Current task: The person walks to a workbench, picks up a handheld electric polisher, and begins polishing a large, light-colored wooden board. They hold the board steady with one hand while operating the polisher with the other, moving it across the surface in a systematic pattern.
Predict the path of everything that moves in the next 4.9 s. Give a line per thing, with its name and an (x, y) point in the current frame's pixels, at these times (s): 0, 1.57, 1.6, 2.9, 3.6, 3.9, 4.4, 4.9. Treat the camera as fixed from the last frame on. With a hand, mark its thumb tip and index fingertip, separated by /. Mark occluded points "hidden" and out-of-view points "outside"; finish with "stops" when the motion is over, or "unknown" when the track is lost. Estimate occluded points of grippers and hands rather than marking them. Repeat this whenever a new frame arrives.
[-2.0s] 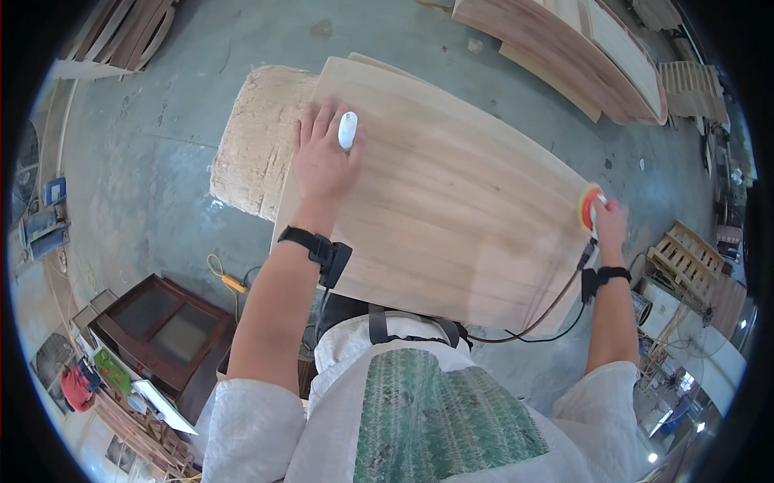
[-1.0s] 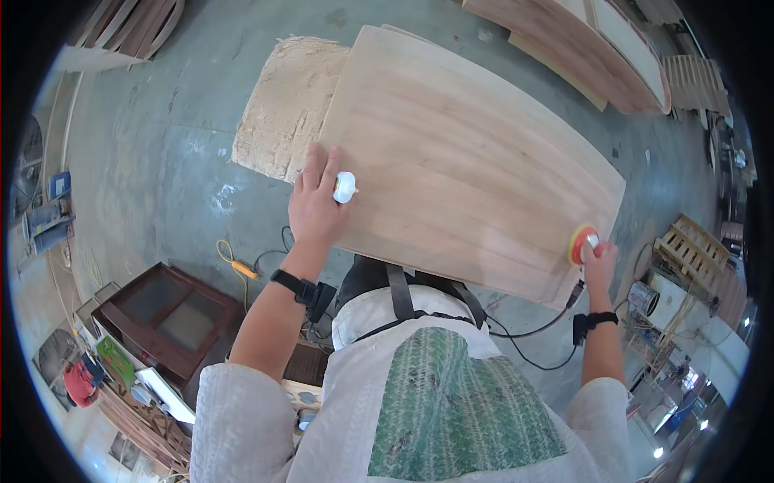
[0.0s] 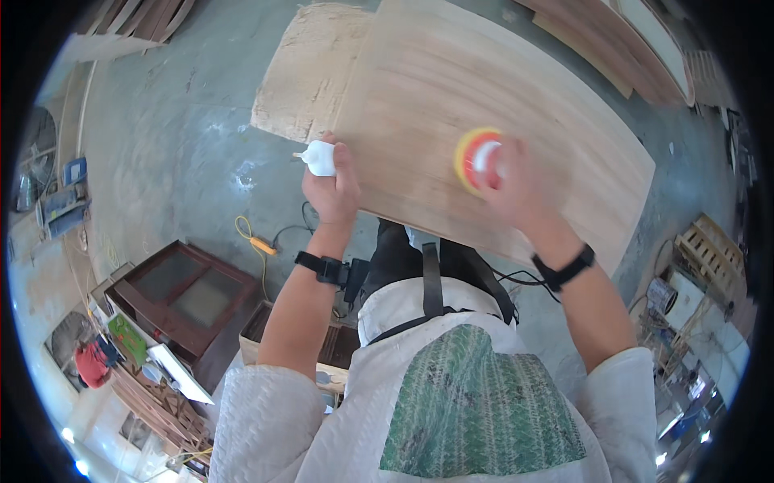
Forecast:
red and yellow orbital sander: (484, 161) (529, 229) (542, 235) (531, 225) (511, 215) (422, 168) (468, 182) (584, 239)
small white glue bottle: (319, 158) (384, 222) (396, 228) (416, 219) (408, 230) (374, 250) (380, 238) (445, 232)
left hand: (342, 146)/(333, 137) (406, 218)/(395, 190) (416, 225)/(407, 197) (425, 221)/(413, 210) (413, 233)/(404, 221) (383, 250)/(370, 242) (389, 237)/(379, 225) (450, 239)/(443, 221)
right hand: (487, 173)/(500, 145) (509, 235)/(529, 221) (531, 244)/(554, 229) (526, 236)/(550, 208) (508, 228)/(530, 197) (428, 185)/(439, 151) (471, 196)/(486, 160) (581, 244)/(606, 231)

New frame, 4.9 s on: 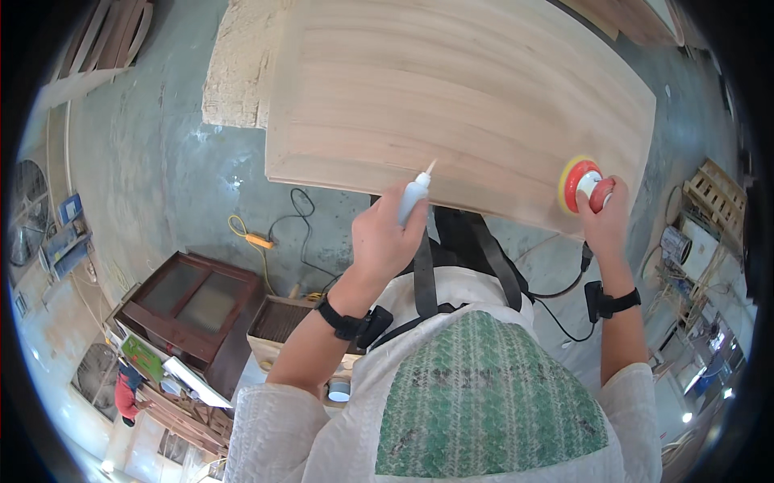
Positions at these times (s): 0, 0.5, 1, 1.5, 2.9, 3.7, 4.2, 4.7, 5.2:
red and yellow orbital sander: (587, 186) (585, 199) (520, 169) (416, 114) (563, 195) (563, 178) (534, 165) (381, 108) (522, 139)
small white glue bottle: (415, 196) (435, 195) (425, 200) (381, 214) (444, 192) (441, 187) (417, 183) (342, 212) (284, 167)
left hand: (421, 202)/(410, 183) (441, 198)/(427, 180) (431, 202)/(421, 181) (388, 210)/(382, 190) (453, 196)/(437, 187) (445, 191)/(433, 184) (422, 187)/(410, 177) (350, 201)/(331, 191) (281, 154)/(265, 144)
right hand: (583, 193)/(610, 175) (582, 206)/(611, 187) (518, 185)/(544, 153) (422, 137)/(438, 94) (564, 210)/(585, 177) (561, 191)/(584, 156) (532, 179)/(555, 138) (396, 124)/(401, 76) (517, 151)/(545, 115)

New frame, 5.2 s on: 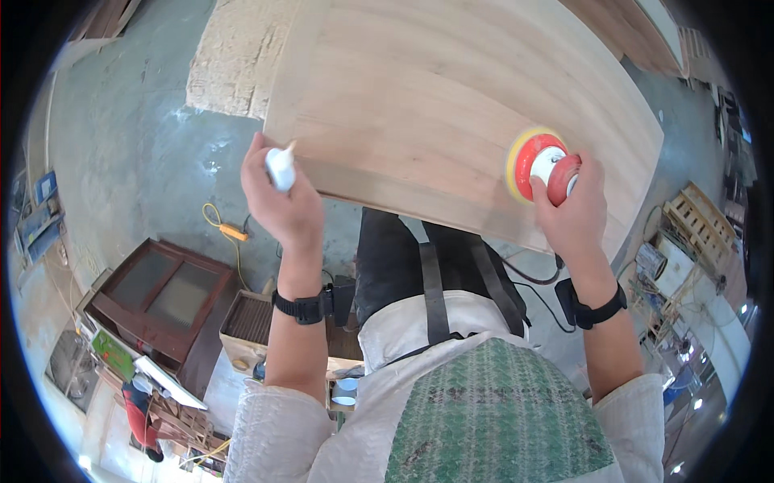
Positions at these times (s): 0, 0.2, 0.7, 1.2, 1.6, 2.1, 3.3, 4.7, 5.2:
red and yellow orbital sander: (544, 167) (519, 160) (276, 88) (583, 200) (633, 197) (557, 201) (561, 217) (589, 228) (586, 218)
small white glue bottle: (281, 168) (275, 173) (262, 198) (333, 204) (416, 269) (276, 215) (430, 228) (505, 231) (510, 243)
left hand: (278, 152)/(260, 139) (279, 158)/(264, 144) (275, 175)/(267, 166) (345, 188)/(340, 173) (426, 266)/(434, 243) (296, 202)/(291, 177) (441, 217)/(440, 186) (508, 236)/(501, 229) (510, 248)/(508, 233)
right hand: (537, 178)/(571, 146) (513, 175)/(547, 138) (295, 87)/(305, 65) (577, 206)/(610, 192) (652, 204)/(646, 198) (552, 217)/(580, 190) (554, 234)/(574, 207) (581, 241)/(607, 213) (580, 229)/(603, 202)

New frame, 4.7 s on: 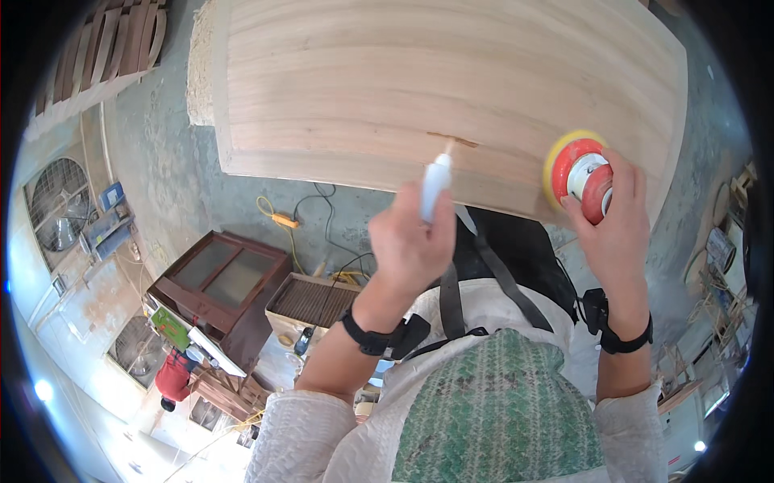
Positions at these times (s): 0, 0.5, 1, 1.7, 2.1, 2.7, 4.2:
red and yellow orbital sander: (583, 176) (565, 159) (364, 91) (479, 113) (454, 69) (584, 130) (623, 110)
small white glue bottle: (435, 185) (445, 199) (294, 185) (388, 194) (406, 183) (400, 172) (237, 157)
left hand: (440, 190)/(430, 183) (448, 205)/(438, 186) (310, 183)/(289, 178) (400, 194)/(384, 178) (419, 184)/(403, 166) (407, 172)/(395, 161) (245, 147)/(236, 140)
right hand: (576, 197)/(604, 150) (564, 178)/(584, 130) (384, 108)/(374, 57) (486, 136)/(493, 81) (461, 81)/(473, 31) (579, 138)/(617, 100) (622, 109)/(643, 112)

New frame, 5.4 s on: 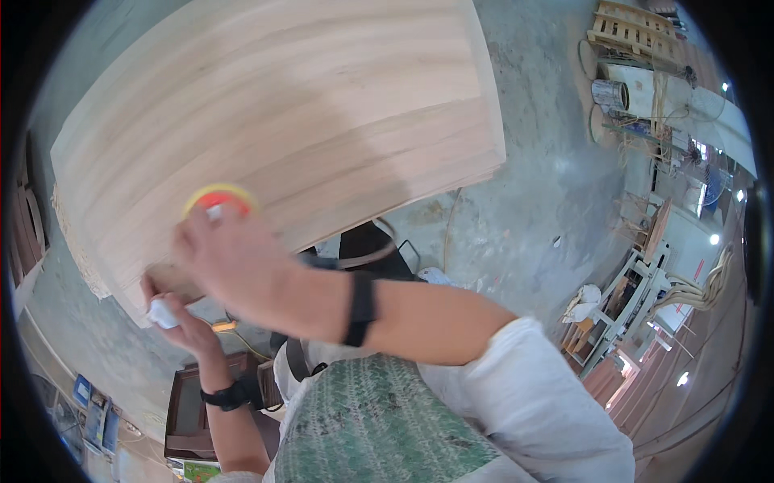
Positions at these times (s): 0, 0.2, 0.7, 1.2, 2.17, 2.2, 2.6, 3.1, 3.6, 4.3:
red and yellow orbital sander: (220, 208) (383, 151) (501, 147) (527, 194) (521, 216) (521, 216) (534, 200) (481, 82) (471, 58) (587, 157)
small white glue bottle: (163, 313) (244, 271) (410, 228) (467, 165) (474, 127) (474, 126) (478, 158) (334, 147) (346, 148) (448, 197)
left hand: (167, 294)/(160, 285) (256, 252)/(243, 250) (412, 217)/(405, 203) (467, 180)/(459, 166) (483, 139)/(469, 135) (482, 137)/(468, 134) (481, 167)/(470, 158) (347, 147)/(328, 128) (355, 149)/(343, 126) (450, 205)/(447, 182)
right hand: (208, 264)/(197, 230) (376, 175)/(389, 141) (502, 164)/(519, 128) (521, 213)/(546, 182) (515, 234)/(538, 205) (516, 233)/(538, 205) (529, 220)/(553, 189) (479, 106)/(499, 69) (473, 77)/(493, 44) (594, 160)/(596, 153)

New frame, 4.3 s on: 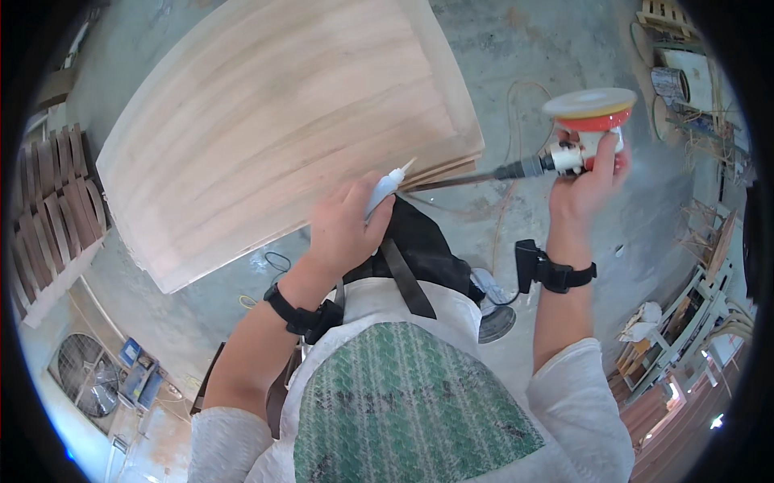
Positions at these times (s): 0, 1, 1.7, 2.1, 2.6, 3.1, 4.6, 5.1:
red and yellow orbital sander: (590, 130) (544, 155) (400, 129) (537, 58) (433, 137) (269, 191) (297, 188) (231, 218)
small white glue bottle: (385, 190) (402, 193) (327, 246) (344, 250) (349, 242) (264, 266) (252, 267) (249, 287)
left hand: (389, 198)/(382, 174) (402, 204)/(397, 181) (328, 248)/(318, 228) (343, 256)/(338, 236) (346, 251)/(338, 232) (273, 274)/(259, 264) (261, 268)/(242, 259) (251, 277)/(236, 272)
right hand: (596, 133)/(607, 125) (530, 172)/(575, 142) (409, 139)/(423, 95) (550, 42)/(552, 51) (437, 151)/(444, 105) (283, 199)/(266, 166) (310, 202)/(294, 163) (244, 222)/(222, 202)

